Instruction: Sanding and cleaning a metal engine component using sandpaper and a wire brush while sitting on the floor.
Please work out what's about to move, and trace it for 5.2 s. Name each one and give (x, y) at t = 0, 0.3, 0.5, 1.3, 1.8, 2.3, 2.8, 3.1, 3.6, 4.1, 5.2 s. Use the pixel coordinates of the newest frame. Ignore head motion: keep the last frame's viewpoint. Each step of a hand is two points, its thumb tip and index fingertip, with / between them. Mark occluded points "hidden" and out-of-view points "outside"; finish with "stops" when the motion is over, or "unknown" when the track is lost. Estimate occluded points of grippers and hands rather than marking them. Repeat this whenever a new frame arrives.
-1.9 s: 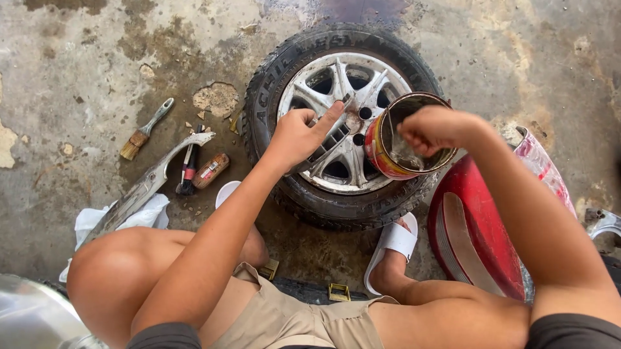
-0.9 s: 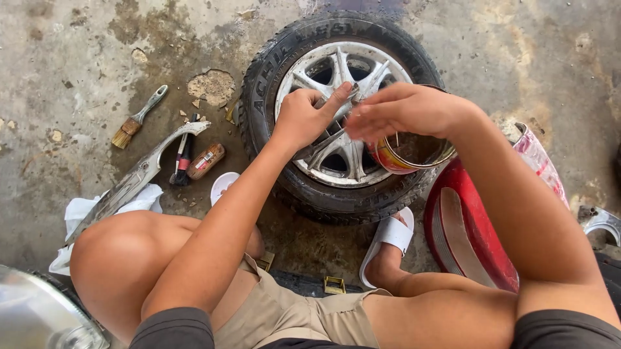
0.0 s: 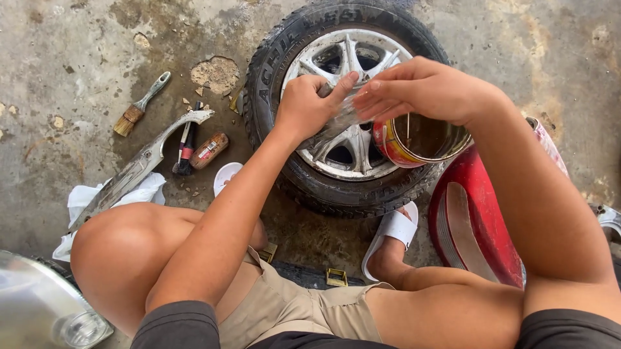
finned metal engine cover: (332, 116) (330, 113) (326, 111) (326, 111) (324, 113) (323, 109) (328, 117) (327, 109) (324, 103) (309, 72) (331, 135)
left hand: (355, 80)/(316, 114) (347, 97)/(326, 99) (343, 103)/(324, 90) (346, 88)/(324, 96) (344, 85)/(313, 108) (334, 77)/(302, 105) (344, 77)/(317, 111) (330, 74)/(314, 108) (320, 61)/(311, 105) (247, 41)/(284, 53) (297, 63)/(325, 106)
right hand: (374, 87)/(359, 101) (428, 139)/(431, 140) (419, 124)/(427, 139) (414, 137)/(425, 149) (413, 110)/(412, 125) (422, 143)/(432, 154) (354, 106)/(345, 105) (418, 126)/(423, 139) (364, 75)/(356, 92) (290, 127)/(300, 76) (350, 105)/(365, 1)

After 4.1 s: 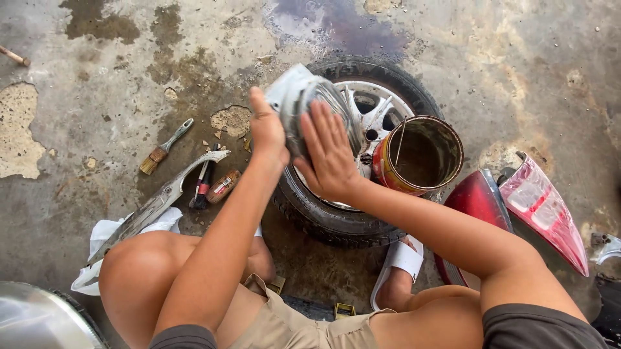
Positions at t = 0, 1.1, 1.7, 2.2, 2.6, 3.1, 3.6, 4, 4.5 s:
finned metal engine cover: (309, 111) (329, 165) (304, 170) (314, 170) (315, 168) (315, 174) (321, 180) (324, 182) (325, 183)
left hand: (257, 87)/(287, 96) (299, 104)/(323, 140) (257, 123)/(272, 149) (307, 148)/(276, 139) (320, 168)/(308, 140) (336, 181)/(319, 141) (324, 172)/(321, 135) (339, 180)/(329, 146) (323, 154)/(325, 142)
right hand: (292, 158)/(301, 115) (346, 138)/(354, 55) (400, 169)/(410, 170) (335, 175)/(333, 184) (415, 161)/(425, 169) (367, 153)/(371, 166) (423, 155)/(427, 169) (411, 164)/(420, 172) (383, 144)/(384, 155)

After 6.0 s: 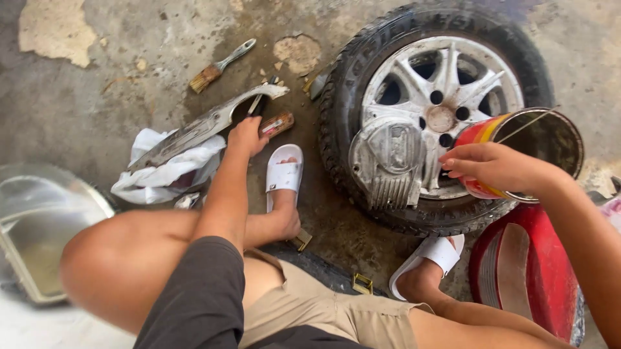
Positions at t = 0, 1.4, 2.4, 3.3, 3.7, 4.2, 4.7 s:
finned metal engine cover: (388, 160) (400, 152) stops
wooden block wire brush: (274, 127) (404, 195) (406, 190) (412, 180) (406, 192) (405, 189) (408, 179)
left hand: (265, 138)/(258, 123) (419, 130)/(419, 112) (417, 143)/(414, 122) stops
right hand: (453, 167)/(445, 164) (373, 199)/(415, 188) (380, 195)/(409, 188) (386, 182)/(421, 177) (382, 194)/(415, 189) (384, 194)/(417, 181) (386, 184)/(422, 167)

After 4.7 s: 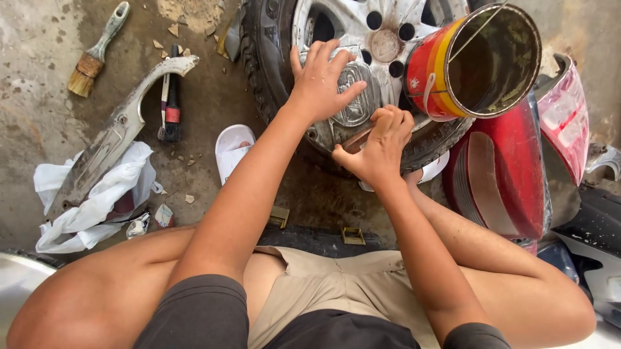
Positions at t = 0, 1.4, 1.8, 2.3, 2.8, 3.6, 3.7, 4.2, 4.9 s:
finned metal engine cover: (347, 105) (358, 106) (369, 90) (358, 102) (358, 96) (357, 105) (359, 97) (359, 96) (357, 105)
wooden block wire brush: (363, 138) (376, 159) (379, 158) (380, 148) (371, 162) (366, 165) (369, 157) (361, 167) (378, 146)
left hand: (362, 84)/(349, 61) (366, 125)/(382, 70) (382, 110)/(391, 70) (410, 83)/(385, 88) (413, 68)/(386, 73) (412, 66)/(383, 70) (412, 65)/(376, 74) (414, 62)/(389, 66) (415, 68)/(392, 71)
right hand: (339, 145)/(374, 117) (357, 185)/(386, 131) (358, 186)/(392, 137) (358, 175)/(392, 128) (355, 192)/(375, 149) (355, 191)/(373, 155) (359, 184)/(375, 150) (348, 198)/(369, 155) (357, 176)/(394, 137)

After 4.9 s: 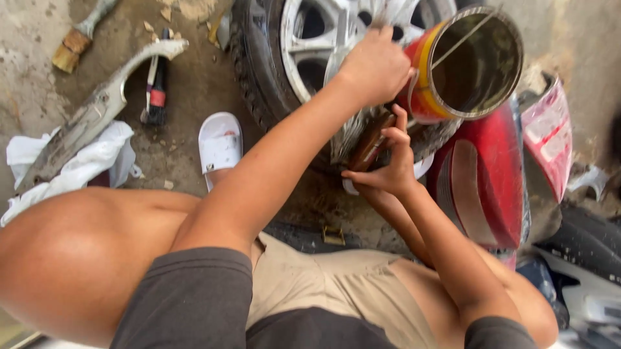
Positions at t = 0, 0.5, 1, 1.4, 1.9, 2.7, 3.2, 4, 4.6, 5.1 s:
wooden block wire brush: (370, 142) (377, 139) (359, 156) (362, 147) (363, 150) (380, 136) (358, 167) (376, 137) (368, 138) (360, 157)
left hand: (409, 69)/(387, 72) (407, 67)/(380, 69) (413, 62)/(381, 69) (406, 66)/(379, 70) (406, 70)/(375, 76) (410, 68)/(385, 71) (417, 67)/(388, 72) (411, 69)/(387, 70) (407, 69)/(386, 71) (411, 70)/(384, 75)
right hand: (347, 172)/(386, 134) (358, 172)/(398, 129) (348, 184)/(365, 147) (344, 179)/(377, 137) (348, 175)/(379, 138) (360, 170)/(414, 103) (351, 174)/(379, 146) (381, 128)/(392, 113) (385, 128)/(388, 114) (371, 151)/(375, 138)

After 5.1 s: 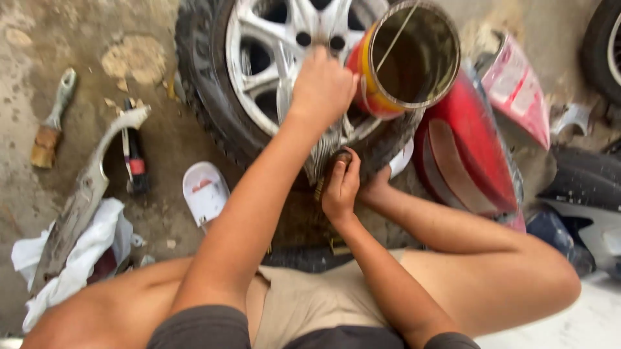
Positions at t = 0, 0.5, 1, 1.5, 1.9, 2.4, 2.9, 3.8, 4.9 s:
finned metal engine cover: (315, 118) (314, 125) (312, 130) (310, 117) (307, 124) (296, 121) (291, 123) (284, 122) (285, 113)
wooden block wire brush: (333, 173) (331, 176) (342, 155) (334, 173) (357, 160) (367, 168) (349, 166) (314, 75) (319, 119)
left hand: (356, 75)/(333, 86) (353, 80)/(333, 86) (350, 91)/(341, 96) (351, 75)/(332, 82) (343, 77)/(321, 87) (313, 80)/(304, 86) (302, 89)/(297, 81) (287, 85)/(288, 61) (282, 76)/(287, 52)
right hand: (341, 164)/(343, 149) (342, 160)/(340, 148) (353, 144)/(353, 126) (340, 164)/(343, 146) (385, 140)/(367, 136) (379, 149)/(371, 145) (355, 154)/(357, 143) (309, 79)/(318, 53) (316, 126)/(323, 99)

